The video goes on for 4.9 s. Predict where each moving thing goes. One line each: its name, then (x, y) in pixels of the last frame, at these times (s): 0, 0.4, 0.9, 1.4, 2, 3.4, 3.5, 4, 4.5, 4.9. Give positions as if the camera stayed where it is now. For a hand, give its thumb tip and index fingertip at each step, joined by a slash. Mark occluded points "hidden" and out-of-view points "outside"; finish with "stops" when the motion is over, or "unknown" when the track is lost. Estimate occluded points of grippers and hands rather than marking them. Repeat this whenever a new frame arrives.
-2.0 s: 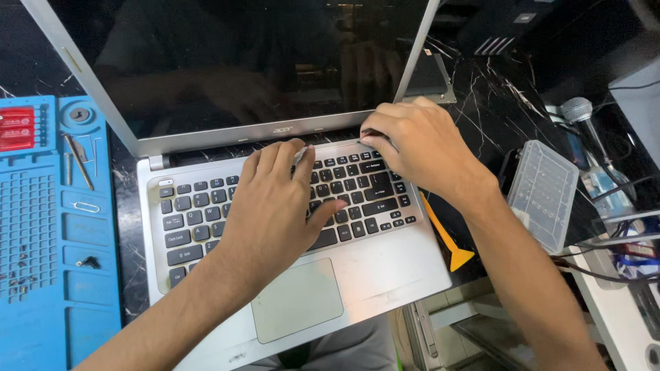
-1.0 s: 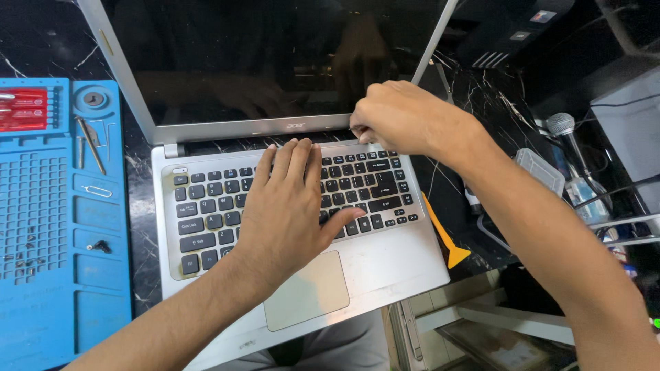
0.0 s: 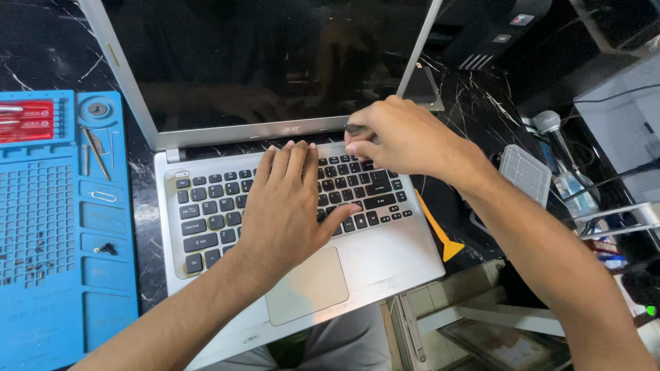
thin metal pry tool: (357, 131) (360, 148) (414, 204) (415, 241) (430, 275) (261, 259) (256, 257) (212, 263) (205, 271) (208, 267)
left hand: (360, 213)/(317, 152) (349, 188)/(334, 163) (376, 217)/(380, 207) (369, 243)/(380, 246) (385, 257)/(397, 270) (133, 272)/(144, 241) (130, 271)/(143, 240) (140, 271)/(141, 241) stops
right hand: (351, 159)/(357, 158) (335, 167)/(337, 170) (376, 219)/(385, 200) (381, 254)/(401, 242) (411, 265)/(416, 266) (263, 252)/(253, 254) (258, 256)/(243, 257) (210, 263)/(212, 261) (211, 270)/(230, 268) (251, 252)/(245, 260)

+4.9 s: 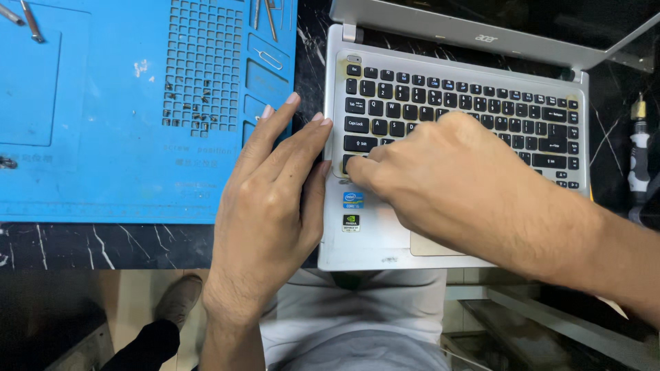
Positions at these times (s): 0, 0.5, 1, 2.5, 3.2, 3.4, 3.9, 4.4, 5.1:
orange plastic scraper: (600, 212) (600, 212) (600, 212) (600, 212) (600, 212) (600, 212) (600, 212) (600, 212) (593, 232)
thin metal pry tool: (349, 181) (349, 191) hidden hidden hidden hidden (408, 158) (652, 188) outside
left hand: (322, 164)/(330, 132) (319, 167)/(328, 131) (316, 168)/(327, 133) (297, 180)/(327, 139) (310, 185)/(341, 138) (309, 179)/(339, 140) (322, 188)/(357, 151) (585, 255)/(616, 227) (587, 223)/(591, 228)
right hand: (401, 180)/(392, 186) (405, 173)/(399, 196) (374, 178)/(368, 185) (364, 199)/(362, 221) (348, 193)/(345, 208) (391, 208)/(384, 207) (422, 191)/(445, 198) (650, 210)/outside outside

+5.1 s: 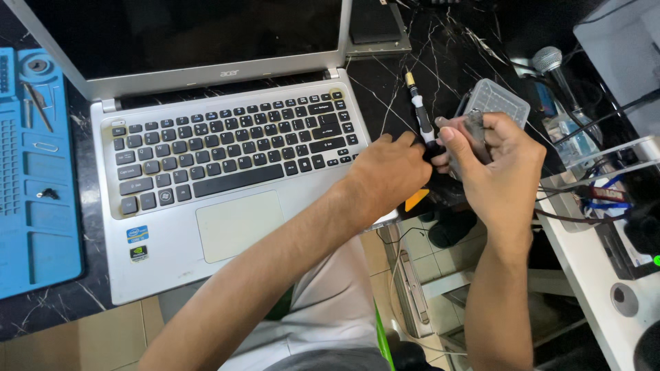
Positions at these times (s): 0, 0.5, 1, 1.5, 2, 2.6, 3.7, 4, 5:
orange plastic scraper: (409, 188) (382, 170) (209, 208) (128, 205) (102, 192) (211, 168) (190, 182) (217, 174) (235, 193)
thin metal pry tool: (469, 134) (470, 141) (328, 175) (312, 180) stops
left hand: (402, 182)/(411, 185) (396, 191)/(399, 177) (214, 191)/(201, 202) (76, 216)/(52, 223) (86, 222)/(48, 215) (152, 213)/(148, 181) (124, 238)/(143, 178) (124, 228)/(143, 179) (113, 258)/(122, 168)
right hand: (445, 133)/(455, 133) (450, 138)/(460, 119) (286, 194)/(297, 146) (178, 229)/(189, 187) (128, 198)/(128, 195) (206, 196)/(208, 191) (188, 206)/(187, 198) (212, 197)/(216, 191) (234, 197)/(217, 199)

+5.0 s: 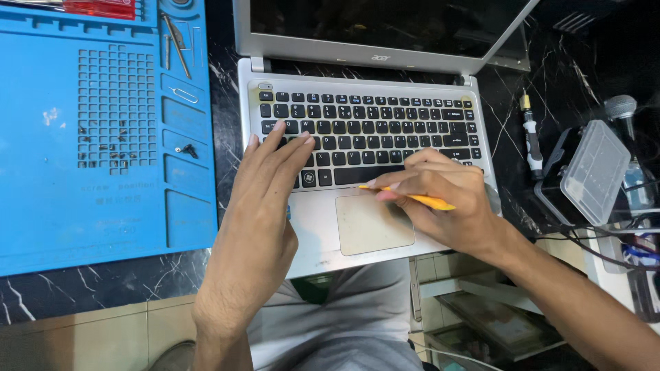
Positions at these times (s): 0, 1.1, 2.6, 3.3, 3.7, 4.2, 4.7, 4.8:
silver Acer laptop: (368, 107) (368, 107) (368, 107) (368, 107) (369, 107) (361, 101) (373, 121) (380, 129)
orange plastic scraper: (410, 196) (387, 182) (499, 185) (533, 197) (581, 171) (530, 67) (571, 90) (573, 95)
thin metal pry tool: (493, 199) (493, 199) (475, 194) (511, 197) hidden hidden hidden hidden
left hand: (264, 236)/(313, 148) (258, 233)/(310, 151) (286, 197)/(302, 146) (417, 262)/(397, 204) (351, 285)/(288, 208) (353, 285)/(259, 215) (399, 350)/(245, 275) outside/(224, 305)
right hand: (387, 195)/(387, 198) (364, 197)/(383, 193) (453, 225)/(476, 192) (504, 219)/(513, 204) (532, 176)/(562, 205) (486, 78)/(511, 93) (531, 102)/(546, 120) (528, 105)/(551, 131)

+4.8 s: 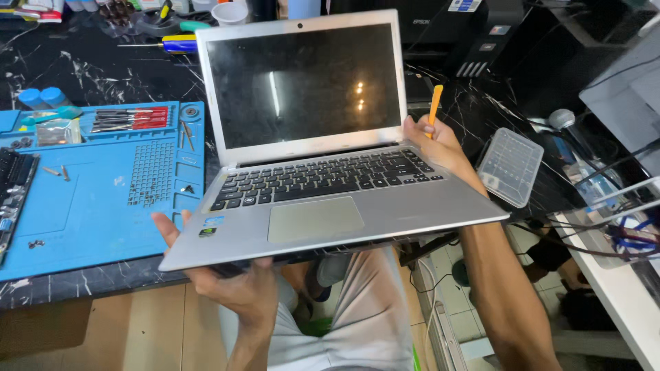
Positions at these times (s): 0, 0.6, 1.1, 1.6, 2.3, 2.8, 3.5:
silver Acer laptop: (322, 165) (334, 165) (349, 129) (353, 62) (388, 48) (392, 53) (377, 86)
orange plastic scraper: (433, 113) (443, 151) (467, 184) (533, 152) (570, 134) (645, 135) (658, 145)
left hand: (267, 263)/(174, 231) (191, 205)/(149, 188) (154, 114)/(149, 105) outside outside outside outside
right hand: (408, 126)/(433, 140) (432, 148)/(430, 160) (479, 145)/(447, 163) (513, 150)/(484, 196) (552, 123)/(514, 148) (593, 144)/(624, 171) (625, 138)/(646, 166)

